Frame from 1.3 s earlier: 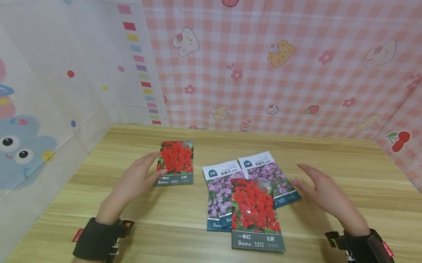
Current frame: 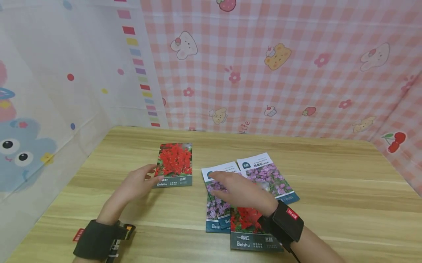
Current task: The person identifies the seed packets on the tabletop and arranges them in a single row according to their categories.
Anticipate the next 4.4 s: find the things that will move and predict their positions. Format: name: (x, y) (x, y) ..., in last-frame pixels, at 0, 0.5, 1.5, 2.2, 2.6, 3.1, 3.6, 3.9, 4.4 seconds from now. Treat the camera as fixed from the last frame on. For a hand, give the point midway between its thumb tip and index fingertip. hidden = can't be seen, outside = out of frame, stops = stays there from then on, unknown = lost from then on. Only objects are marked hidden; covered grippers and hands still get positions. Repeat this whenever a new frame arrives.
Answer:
red flower seed packet: (175, 164) (175, 164) (174, 162) (174, 158) (186, 153) (198, 159) (199, 163) (197, 162) (163, 159)
left hand: (163, 169) (159, 171) (156, 168) (158, 166) (166, 165) (175, 171) (177, 171) (173, 171) (142, 166)
right hand: (209, 181) (193, 192) (189, 196) (192, 192) (209, 168) (218, 164) (220, 167) (218, 166) (214, 167)

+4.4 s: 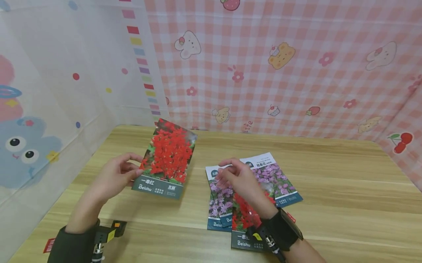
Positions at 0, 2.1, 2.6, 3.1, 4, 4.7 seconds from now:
red flower seed packet: (166, 158) (120, 190) stops
right hand: (217, 166) (181, 209) (198, 190) (219, 176) (244, 171) (256, 177)

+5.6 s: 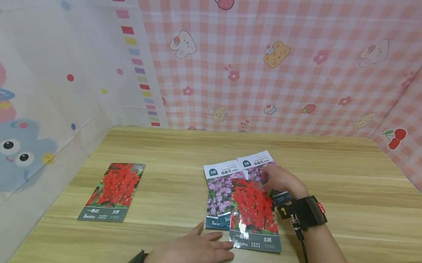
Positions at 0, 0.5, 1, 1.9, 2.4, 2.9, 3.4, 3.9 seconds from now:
red flower seed packet: (253, 213) (253, 214) (251, 212) (230, 201) (224, 194) (213, 179) (198, 170) (185, 168)
left hand: (227, 262) outside (224, 248) (210, 203) (205, 196) (195, 185) (182, 176) (169, 172)
right hand: (259, 184) (261, 181) (262, 179) (249, 170) (247, 166) (239, 160) (224, 169) (210, 177)

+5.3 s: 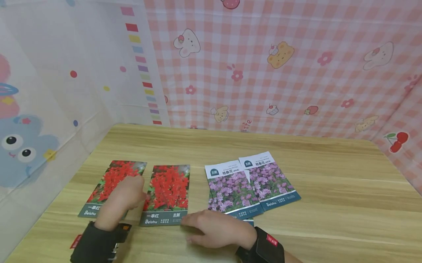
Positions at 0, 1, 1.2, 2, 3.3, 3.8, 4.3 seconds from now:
red flower seed packet: (167, 194) (166, 188) (164, 187) (161, 187) stops
left hand: (149, 192) (175, 197) (172, 197) (167, 197) (205, 211) (220, 225) (220, 232)

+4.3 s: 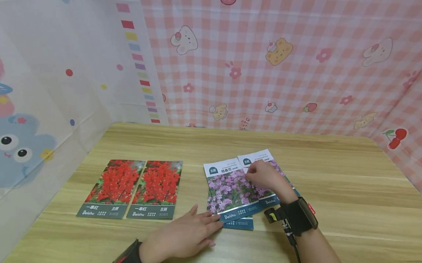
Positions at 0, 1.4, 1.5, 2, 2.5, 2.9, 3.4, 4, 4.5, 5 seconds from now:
purple flower seed packet: (231, 189) (230, 186) (229, 186) (223, 179) (213, 175) (208, 171) (202, 177) (203, 189) stops
left hand: (219, 231) (216, 224) (212, 215) (196, 192) (194, 187) (188, 179) (182, 176) (184, 186) stops
right hand: (243, 176) (245, 179) (245, 178) (239, 172) (232, 170) (227, 172) (222, 182) (220, 193) stops

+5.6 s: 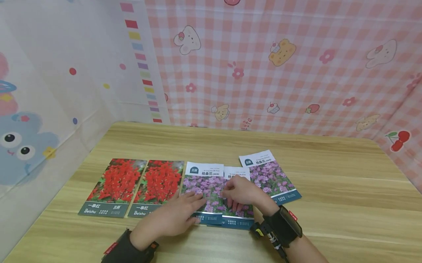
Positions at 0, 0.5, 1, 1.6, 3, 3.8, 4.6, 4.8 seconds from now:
purple flower seed packet: (236, 208) (236, 208) (236, 203) (240, 194) (283, 184) stops
purple flower seed packet: (270, 177) (270, 177) (270, 177) (270, 177) (311, 164) (311, 158) stops
left hand: (203, 206) (202, 210) (201, 211) (201, 212) (201, 213) (205, 204) (215, 199) (215, 199)
right hand: (221, 195) (221, 191) (223, 183) (233, 181) (275, 172) (286, 161) (294, 174) (294, 175)

